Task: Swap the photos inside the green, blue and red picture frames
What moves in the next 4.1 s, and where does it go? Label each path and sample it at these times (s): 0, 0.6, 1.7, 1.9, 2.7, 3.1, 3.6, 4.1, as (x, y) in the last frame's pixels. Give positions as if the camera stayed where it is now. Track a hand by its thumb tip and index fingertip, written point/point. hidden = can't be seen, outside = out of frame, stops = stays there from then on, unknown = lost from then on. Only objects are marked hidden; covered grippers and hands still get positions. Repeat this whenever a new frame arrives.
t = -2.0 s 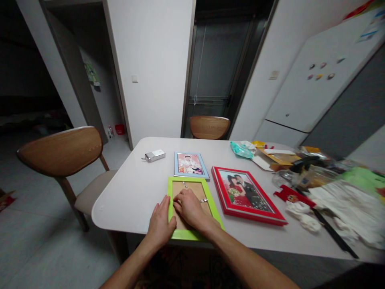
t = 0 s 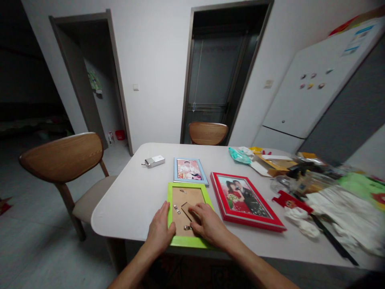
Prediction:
brown backing board with stand: (190, 211) (177, 206) (143, 214) (134, 214) stops
photo of woman in yellow dress: hidden (191, 212) (191, 212) (191, 212) (188, 203) (158, 206) (166, 211) (168, 208)
left hand: (171, 224)/(169, 204) (167, 205)/(168, 205) (129, 208)/(125, 197) (168, 220)/(170, 203) (201, 227)/(206, 201) (146, 215)/(146, 198) (149, 221)/(147, 207) (156, 215)/(157, 204)
right hand: (194, 224)/(188, 212) (184, 216)/(180, 206) (200, 221)/(197, 214) (205, 213)/(204, 199) (206, 197)/(208, 181) (208, 210)/(206, 203) (195, 209)/(193, 198) (180, 207)/(175, 198)

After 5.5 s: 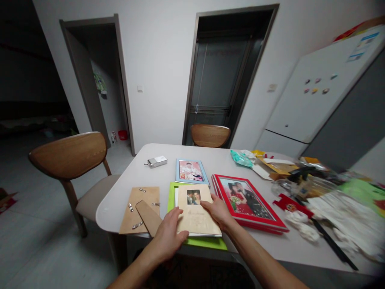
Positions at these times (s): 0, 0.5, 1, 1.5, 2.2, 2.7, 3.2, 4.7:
green picture frame: (196, 213) (196, 213) (196, 213) (196, 213) (196, 213) (196, 213) (196, 213) (188, 210)
brown backing board with stand: (141, 209) (141, 209) (141, 209) (141, 209) (141, 208) (169, 200) (193, 208) (187, 210)
left hand: (184, 233)/(183, 211) (184, 235)/(185, 215) (183, 238)/(186, 215) (187, 238)/(188, 223) (135, 235)/(139, 215) (155, 225)/(152, 207) (185, 232)/(185, 215) (184, 249)/(181, 233)
right hand: (200, 202)/(201, 194) (202, 203)/(198, 197) (199, 203)/(195, 199) (197, 203)/(202, 203) (152, 226)/(154, 212) (170, 223)/(166, 202) (202, 228)/(196, 215) (202, 207)/(203, 214)

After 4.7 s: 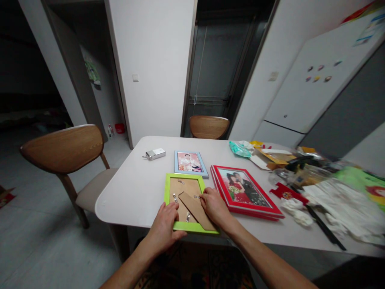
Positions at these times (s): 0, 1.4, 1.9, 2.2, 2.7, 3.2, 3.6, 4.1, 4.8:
green picture frame: (188, 201) (189, 203) (189, 203) (190, 196) (227, 182) (250, 181) (245, 182) (243, 175) (242, 179)
photo of woman in yellow dress: hidden hidden hidden hidden (226, 182) (249, 180) (243, 182) (243, 174) (242, 179)
blue picture frame: (190, 163) (190, 163) (190, 163) (190, 163) (190, 163) (190, 163) (190, 163) (190, 163) (190, 200)
photo of man in white: (189, 162) (189, 162) (189, 162) (189, 162) (189, 162) (189, 162) (189, 162) (189, 162) (190, 198)
left hand: (184, 237)/(181, 222) (181, 237)/(181, 224) (184, 241)/(187, 224) (184, 227)/(188, 218) (234, 200)/(210, 171) (249, 201)/(237, 186) (238, 205)/(231, 183) (216, 184)/(213, 168) (194, 237)/(198, 220)
right hand: (201, 197)/(202, 203) (180, 181)/(182, 184) (186, 176)/(185, 179) (214, 183)/(211, 182) (235, 185)/(226, 179) (272, 183)/(269, 178) (270, 188)/(268, 185) (261, 176)/(261, 168) (219, 195)/(213, 186)

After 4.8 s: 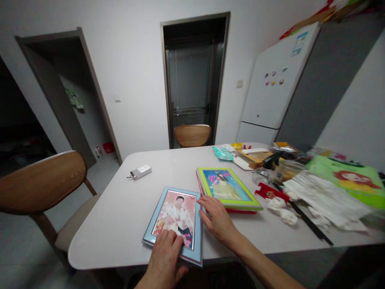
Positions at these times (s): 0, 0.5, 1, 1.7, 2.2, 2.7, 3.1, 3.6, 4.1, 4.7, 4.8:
blue picture frame: (177, 220) (158, 214) (167, 219) (168, 223) (168, 223) (164, 225) (163, 225) (162, 227) (156, 228) (153, 231) (153, 231)
photo of man in white: (177, 218) hidden hidden hidden hidden hidden hidden hidden hidden (178, 201) (178, 201)
brown backing board with stand: hidden (152, 221) (160, 221) (162, 223) (165, 222) (167, 223) (169, 222) (170, 223) (164, 223) (145, 223) (137, 222)
left hand: (183, 267)/(184, 245) (153, 228)/(136, 207) (155, 248)/(145, 234) (165, 259)/(164, 247) (163, 259)/(160, 251) (163, 260)/(159, 252) (163, 263)/(159, 251) (163, 261)/(159, 252) (162, 261)/(160, 253) (146, 220)/(147, 218) (135, 222)/(136, 221)
right hand: (202, 211)/(196, 202) (179, 223)/(175, 210) (181, 233)/(177, 220) (173, 240)/(169, 242) (158, 225)/(157, 225) (167, 202)/(167, 203) (170, 199)/(168, 197) (191, 212)/(187, 213) (178, 234)/(177, 220) (169, 226)/(166, 216) (178, 221)/(175, 210)

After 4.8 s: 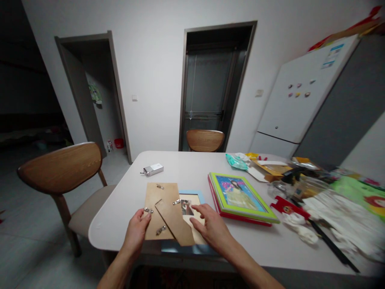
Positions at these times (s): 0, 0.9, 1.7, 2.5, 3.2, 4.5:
photo of man in white: (191, 215) (194, 213) (165, 219) (165, 213) (199, 223) (191, 220)
brown backing board with stand: (163, 211) (139, 218) stops
left hand: (153, 214)/(153, 213) (192, 238)/(188, 212) (148, 234)/(148, 221) (167, 240)/(171, 214) (176, 229)/(174, 212) (164, 244)/(165, 226)
right hand: (193, 219)/(190, 209) (212, 211)/(213, 195) (214, 224)/(212, 214) (174, 212)/(170, 203) (207, 211)/(200, 203) (182, 221)/(180, 213)

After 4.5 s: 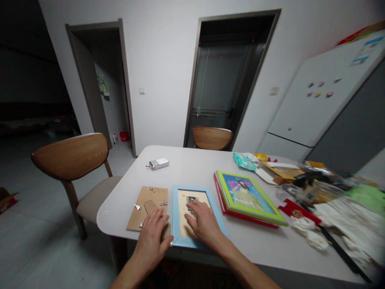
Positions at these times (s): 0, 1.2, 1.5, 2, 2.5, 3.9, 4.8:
brown backing board with stand: (149, 208) (197, 213) (195, 212) (195, 212) (193, 212) (192, 215) (199, 222)
left hand: (169, 234)/(170, 217) (193, 236)/(192, 219) (193, 244)/(191, 224) (191, 250)/(188, 238) (189, 250)/(186, 238) (187, 252)/(185, 239) (187, 258)/(187, 236)
right hand: (187, 214)/(185, 206) (212, 231)/(204, 221) (208, 231)/(202, 220) (199, 243)/(192, 236) (206, 210)/(204, 209) (187, 193)/(187, 194) (190, 192)/(191, 193)

